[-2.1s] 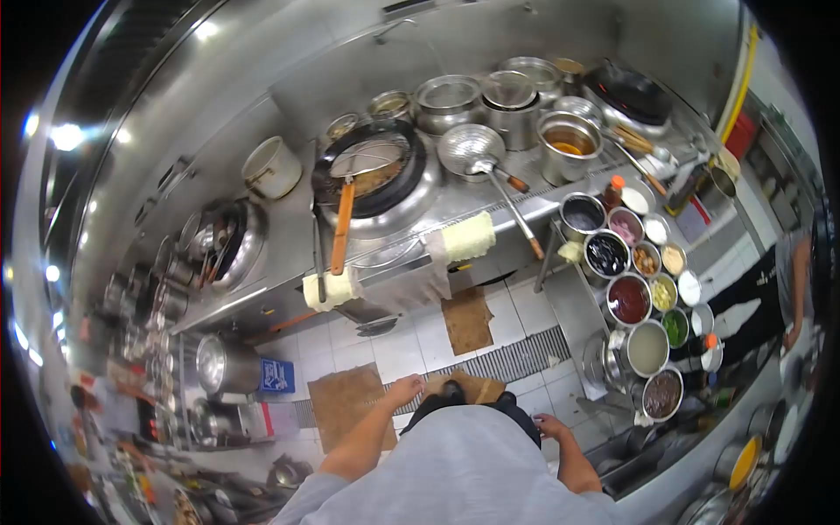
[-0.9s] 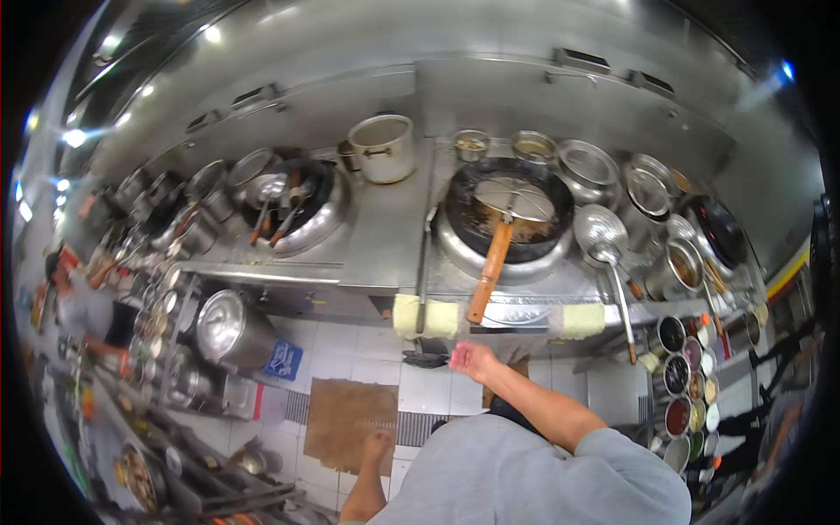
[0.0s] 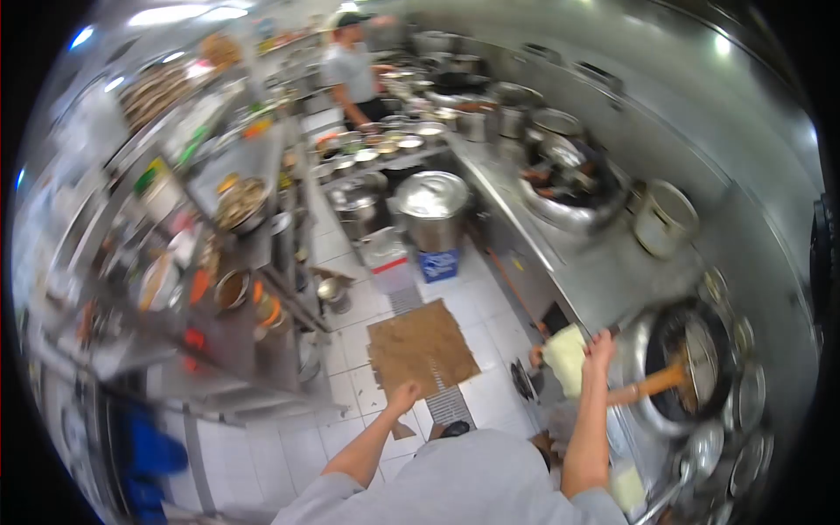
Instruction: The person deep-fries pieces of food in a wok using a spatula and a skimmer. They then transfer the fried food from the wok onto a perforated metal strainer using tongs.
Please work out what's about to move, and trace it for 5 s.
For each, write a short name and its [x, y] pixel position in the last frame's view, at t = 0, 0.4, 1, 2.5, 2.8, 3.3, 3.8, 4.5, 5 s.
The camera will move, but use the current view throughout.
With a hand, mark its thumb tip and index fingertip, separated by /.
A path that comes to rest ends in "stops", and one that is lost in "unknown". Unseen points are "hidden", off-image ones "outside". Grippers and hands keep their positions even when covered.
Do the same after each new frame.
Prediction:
mesh skimmer with wooden handle: [681, 373] [681, 373] [697, 340] [687, 331] [687, 325] [687, 329] [687, 334] [688, 339] [690, 320]
long metal spatula: [696, 333] [734, 336] [719, 450] [686, 413] [688, 417] [689, 418] [694, 407] stops
left hand: [420, 387]/[418, 387] [612, 394]/[626, 379] [649, 367]/[668, 349] [634, 374]/[651, 352] [634, 368]/[653, 346] [636, 375]/[655, 353] [633, 386]/[652, 363] [639, 388]/[657, 366] [637, 371]/[656, 346]
right hand: [604, 325]/[602, 329] [697, 389]/[697, 381] [698, 492]/[709, 487] [682, 464]/[689, 455] [678, 468]/[689, 459] [675, 465]/[687, 459] [684, 454]/[690, 448] [682, 453]/[689, 445] [679, 460]/[692, 450]

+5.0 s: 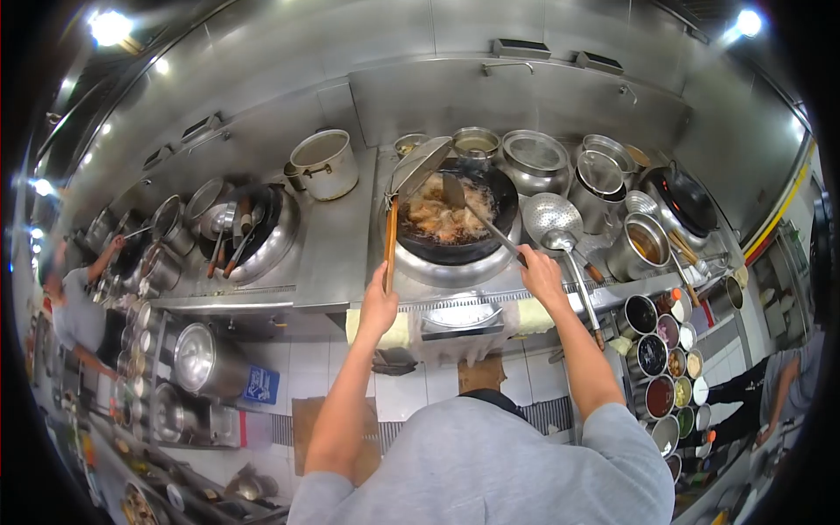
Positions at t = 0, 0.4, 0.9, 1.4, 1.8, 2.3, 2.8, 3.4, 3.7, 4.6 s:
long metal spatula: [487, 224] [468, 217] [481, 221] [485, 212] [479, 217] [482, 218] [481, 210] [477, 220] [498, 210] [482, 213]
left hand: [392, 288]/[381, 257] [387, 283]/[375, 254] [387, 285]/[377, 256] [384, 286]/[373, 258] [384, 291]/[374, 261] [392, 291]/[382, 263] [388, 293]/[377, 262] [395, 294]/[385, 266] [406, 296]/[395, 268] [391, 295]/[378, 267]
right hand: [523, 264]/[521, 248] [507, 257]/[508, 240] [518, 261]/[517, 244] [524, 261]/[523, 243] stops

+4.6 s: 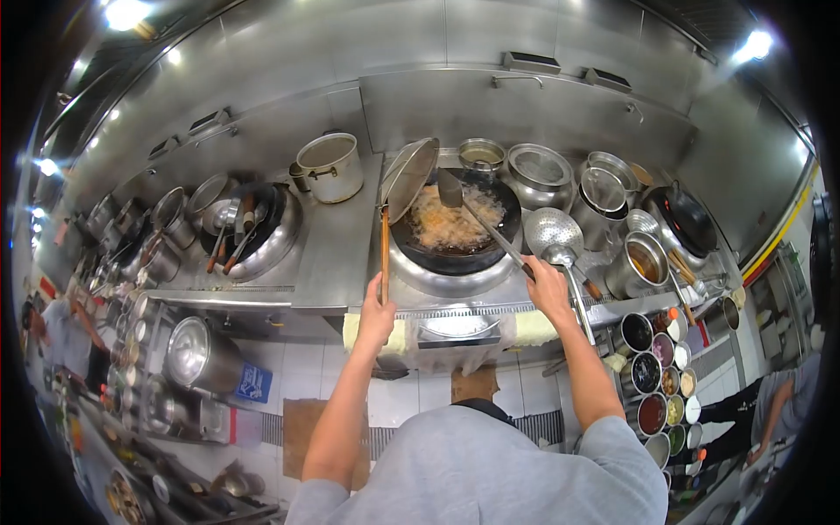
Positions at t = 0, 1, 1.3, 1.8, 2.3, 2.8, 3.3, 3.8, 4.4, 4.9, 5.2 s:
mesh skimmer with wooden handle: [385, 207] [402, 208] [415, 212] [404, 217] [393, 202] [379, 202] [382, 199] [405, 196] [402, 201] [409, 202] [409, 203]
long metal spatula: [486, 226] [498, 217] [506, 220] [493, 229] [493, 218] [491, 241] [481, 209] [487, 231] [496, 246] [484, 248] [490, 246]
left hand: [391, 302]/[380, 273] [412, 289]/[400, 264] [422, 291]/[411, 265] [410, 307]/[398, 279] [400, 291]/[388, 262] [393, 292]/[377, 266] [390, 284]/[377, 257] [404, 271]/[396, 246] [394, 279]/[388, 248] [403, 277]/[395, 247] [402, 277]/[393, 248]
right hand: [528, 276]/[526, 258] [534, 267]/[533, 247] [538, 269]/[539, 250] [536, 269]/[532, 250] [536, 273]/[534, 253] [548, 280]/[540, 261] [518, 253]/[517, 235] [518, 268]/[520, 251] [536, 284]/[536, 266] [517, 287]/[518, 274] [520, 286]/[523, 277]

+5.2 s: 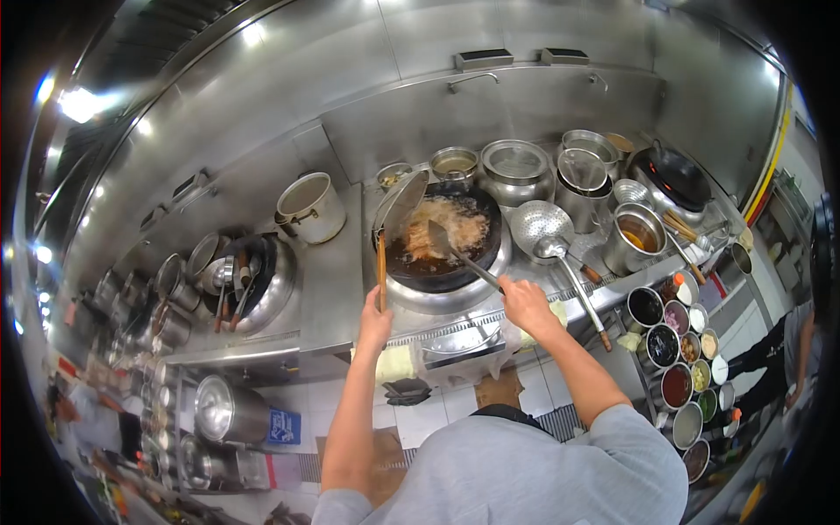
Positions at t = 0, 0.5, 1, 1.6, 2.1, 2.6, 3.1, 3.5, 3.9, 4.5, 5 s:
mesh skimmer with wooden handle: [381, 235] [379, 228] [387, 233] [381, 217] [404, 208] [403, 202] [406, 215] [394, 233] [370, 237] [403, 222] [412, 214]
long metal spatula: [466, 261] [464, 250] [462, 247] [503, 233] [525, 196] [482, 241] [489, 252] [488, 268] [489, 261] [503, 241] [498, 254]
left hand: [389, 308]/[375, 281] [389, 298]/[377, 273] [392, 304]/[381, 279] [388, 293]/[378, 268] [402, 274]/[391, 249] [389, 270]/[386, 244] [359, 283]/[371, 254] [345, 326]/[353, 291] [343, 346]/[342, 308] [401, 303]/[393, 278] [415, 297]/[405, 272]
right hand: [504, 294]/[505, 284] [492, 280]/[495, 268] [500, 277]/[496, 265] [550, 265]/[544, 252] [547, 178]/[551, 182] [504, 262]/[506, 252] [525, 291]/[527, 271] [540, 326]/[533, 303] [546, 325]/[541, 301] [544, 277]/[543, 258] [535, 291]/[535, 275]

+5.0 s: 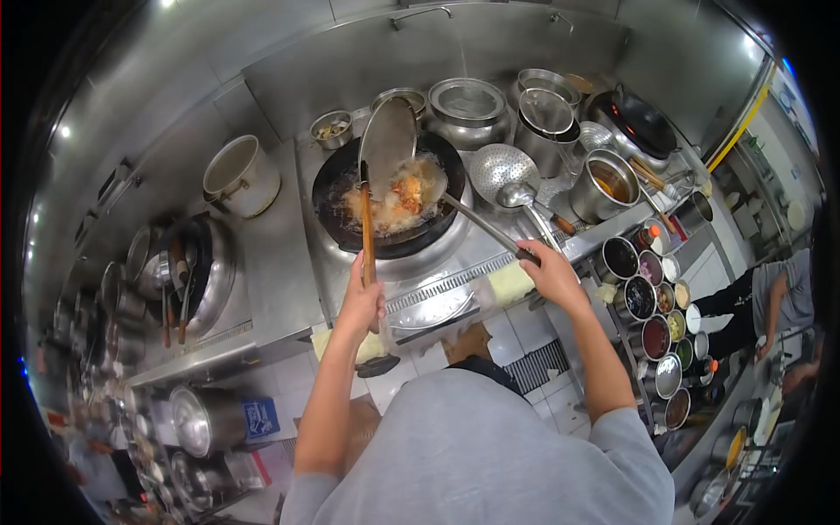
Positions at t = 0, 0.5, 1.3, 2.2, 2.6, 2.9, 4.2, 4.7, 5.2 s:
mesh skimmer with wooden handle: [364, 177] [367, 192] [378, 198] [351, 207] [373, 209] [375, 209] [368, 214] [375, 210] [367, 213]
long metal spatula: [475, 218] [484, 230] [490, 235] [498, 223] [465, 228] [491, 226] [470, 237] [467, 230] [489, 237]
left hand: [381, 281]/[363, 250] [389, 303]/[368, 271] [379, 301]/[366, 267] [373, 316]/[355, 278] [375, 284]/[375, 260] [373, 292]/[370, 265] [390, 326]/[372, 288] [394, 330]/[377, 291] [386, 326]/[372, 289]
right hand: [523, 261]/[521, 242] [542, 270]/[537, 251] [537, 307]/[538, 284] [563, 276]/[561, 254] [511, 293]/[513, 276] [530, 296]/[535, 278] [527, 298]/[528, 278] [524, 292]/[523, 272] [575, 298]/[570, 274]

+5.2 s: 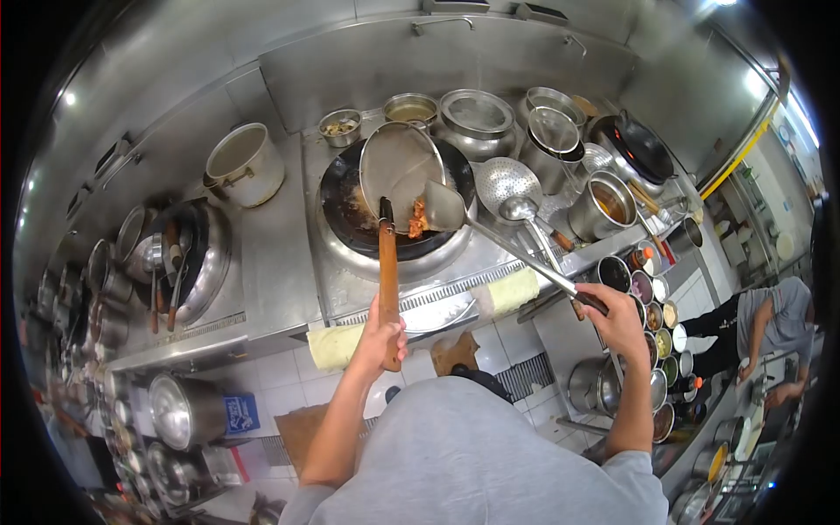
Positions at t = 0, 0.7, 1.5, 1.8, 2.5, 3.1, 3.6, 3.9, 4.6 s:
mesh skimmer with wooden handle: [386, 213] [387, 219] [389, 215] [390, 220] [390, 207] [376, 195] [361, 203] [361, 210] [376, 210]
long metal spatula: [507, 245] [477, 243] [469, 232] [467, 240] [483, 252] [493, 245] [500, 235] [493, 231] [467, 222]
left hand: [397, 326]/[382, 289] [395, 326]/[383, 291] [395, 327]/[384, 290] [394, 319]/[386, 285] [398, 319]/[382, 280] [375, 326]/[358, 287] [352, 331]/[337, 290] [354, 336]/[338, 292] [371, 344]/[354, 295]
right hand: [583, 308]/[580, 285] [535, 307]/[535, 286] [511, 286]/[510, 272] [515, 294]/[513, 281] [542, 307]/[536, 288] [574, 292]/[564, 266] [563, 280]/[557, 259] [548, 283]/[545, 262] [504, 260]/[503, 243]

